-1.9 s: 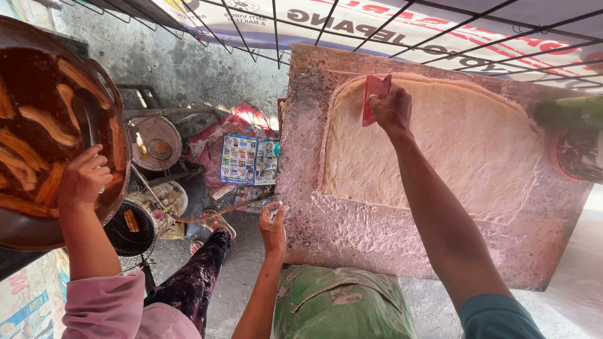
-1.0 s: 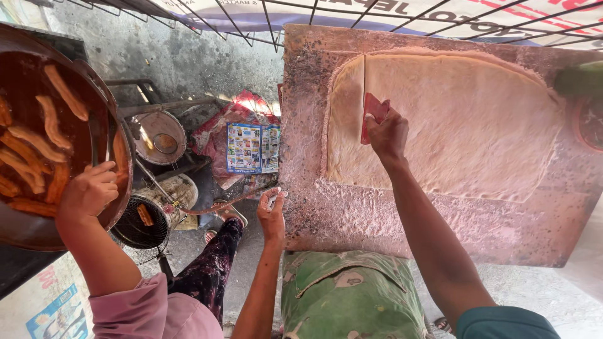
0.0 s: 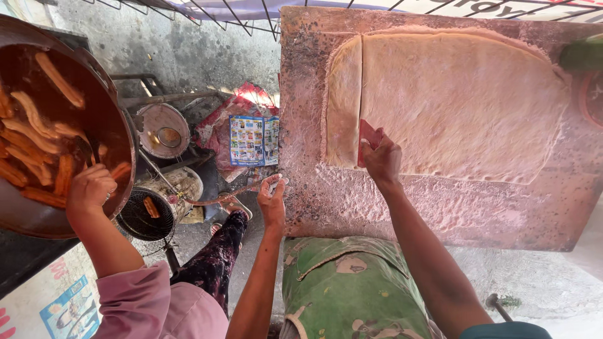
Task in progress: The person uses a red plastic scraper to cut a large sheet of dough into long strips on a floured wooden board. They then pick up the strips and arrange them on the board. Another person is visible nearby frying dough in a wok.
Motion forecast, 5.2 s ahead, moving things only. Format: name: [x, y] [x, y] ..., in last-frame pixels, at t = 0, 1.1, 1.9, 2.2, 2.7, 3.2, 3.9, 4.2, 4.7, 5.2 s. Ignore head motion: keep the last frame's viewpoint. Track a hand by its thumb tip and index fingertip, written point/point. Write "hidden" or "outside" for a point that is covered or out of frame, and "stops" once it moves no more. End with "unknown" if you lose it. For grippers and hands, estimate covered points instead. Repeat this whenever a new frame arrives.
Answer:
red plastic dough scraper: [367, 140] [359, 161] [411, 49] [405, 48] [431, 62] [412, 97] [404, 133] [401, 133] [401, 161] [391, 178]
left hand: [282, 182]/[279, 178] [281, 187]/[279, 183] [280, 182]/[277, 178] [280, 182]/[276, 179] [286, 180]/[283, 177] [291, 179]/[288, 174] [293, 180]/[290, 175] [294, 181]/[290, 175] [298, 183]/[294, 177] [300, 182]/[296, 177]
right hand: [364, 141]/[372, 138] [357, 170]/[361, 167] [407, 47]/[417, 45] [403, 48]/[412, 45] [424, 66]/[433, 63] [409, 97]/[415, 93] [401, 133]/[415, 121] [400, 128]/[407, 120] [398, 162]/[408, 154] [388, 180]/[396, 175]

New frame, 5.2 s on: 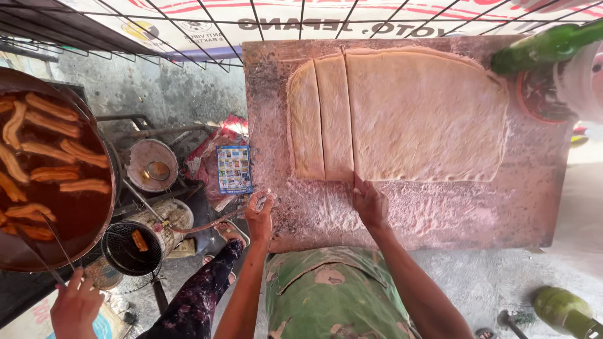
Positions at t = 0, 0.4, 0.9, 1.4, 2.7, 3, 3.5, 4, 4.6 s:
red plastic dough scraper: [358, 186] [397, 86] [378, 62] [377, 48] [392, 123] [382, 138] [384, 138] [381, 166] [425, 89]
left hand: [270, 197]/[267, 192] [271, 198]/[267, 194] [276, 198]/[273, 196] [272, 196]/[268, 193] [278, 197]/[275, 194] [279, 198]/[276, 195] [280, 198]/[277, 193] [285, 203]/[281, 199] [291, 199]/[287, 194]
right hand: [356, 188]/[363, 182] [392, 85]/[404, 84] [373, 60]/[385, 59] [372, 54]/[381, 49] [391, 124]/[399, 119] [378, 140]/[388, 134] [382, 139]/[390, 130] [377, 166]/[388, 156] [421, 89]/[431, 86]

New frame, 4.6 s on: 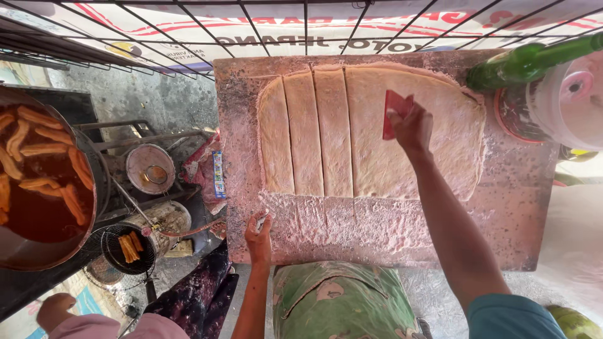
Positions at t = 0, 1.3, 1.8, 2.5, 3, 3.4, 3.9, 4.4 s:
red plastic dough scraper: [395, 111] [393, 118] [389, 123] [388, 157] [385, 152] [391, 171] [383, 199] [429, 92]
left hand: [269, 217]/[266, 212] [275, 215]/[272, 211] [274, 216]/[272, 212] [277, 217]/[274, 212] [280, 214]/[276, 210] [279, 215]/[271, 208] [284, 217]/[280, 212] [291, 217]/[285, 213]
right hand: [390, 112]/[401, 108] [389, 117]/[400, 109] [387, 120]/[397, 109] [385, 158]/[398, 145] [384, 152]/[394, 141] [385, 180]/[396, 172] [383, 199]/[390, 193] [426, 92]/[440, 86]

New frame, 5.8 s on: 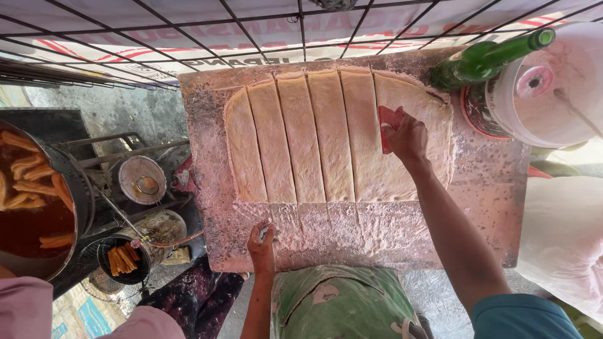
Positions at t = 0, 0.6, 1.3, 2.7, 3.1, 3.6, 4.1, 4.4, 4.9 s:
red plastic dough scraper: [388, 125] [382, 118] [390, 165] [424, 154] [417, 96] [413, 90] [423, 134] [414, 136] [426, 132]
left hand: [270, 226]/[268, 222] [271, 229]/[268, 224] [274, 231]/[270, 225] [287, 232]/[281, 226] [290, 231]/[286, 226] [290, 225]/[286, 220] [288, 225]/[284, 220] [290, 226]/[285, 221] [292, 224]/[289, 217]
right hand: [382, 126]/[397, 110] [381, 118]/[391, 103] [387, 168]/[399, 154] [424, 156]/[428, 154] [413, 98]/[432, 77] [412, 89]/[421, 76] [418, 135]/[432, 123] [411, 139]/[422, 126] [422, 134]/[431, 121]

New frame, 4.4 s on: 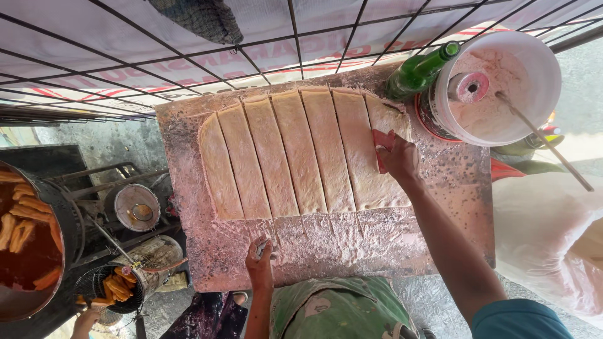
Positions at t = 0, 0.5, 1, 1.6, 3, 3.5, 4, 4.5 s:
red plastic dough scraper: [382, 148] [391, 141] [388, 184] [398, 195] [452, 188] [466, 203] [453, 202] [453, 202]
long strip of dough: [389, 174] [389, 174] [389, 174] [389, 174] [389, 174] [389, 174] [389, 174] [418, 149]
left hand: [270, 243]/[266, 238] [271, 240]/[268, 234] [277, 248]/[273, 242] [279, 250]/[274, 243] [284, 244]/[280, 238] [297, 230]/[280, 226] [382, 225]/[377, 219] [419, 173]/[415, 159]
right hand: [380, 150]/[390, 137] [390, 145]/[398, 131] [389, 188]/[398, 176] [395, 199]/[406, 190] [450, 187]/[462, 186] [476, 209]/[499, 207] [409, 194]/[423, 193] [443, 146]/[411, 153]

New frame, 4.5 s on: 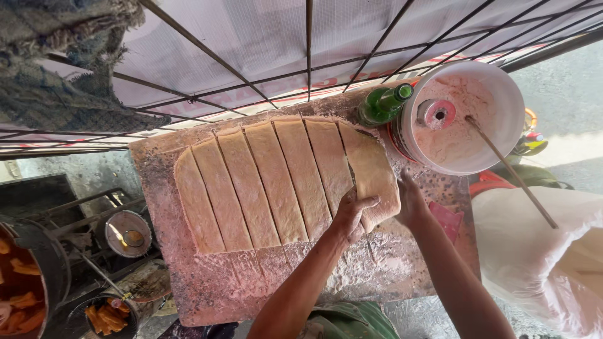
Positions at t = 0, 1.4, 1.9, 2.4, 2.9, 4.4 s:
long strip of dough: [373, 177] [256, 324] [297, 289] [298, 284] [293, 281] [221, 330]
left hand: [378, 200]/[376, 184] outside [222, 317]/[232, 294] [236, 303]/[247, 287] [239, 294]/[239, 267] [200, 296]/[194, 292]
right hand: [403, 169]/[376, 176] [331, 264]/[326, 264] [382, 240]/[381, 242] [327, 270]/[350, 255] [300, 287]/[324, 263] [217, 336]/[215, 305]

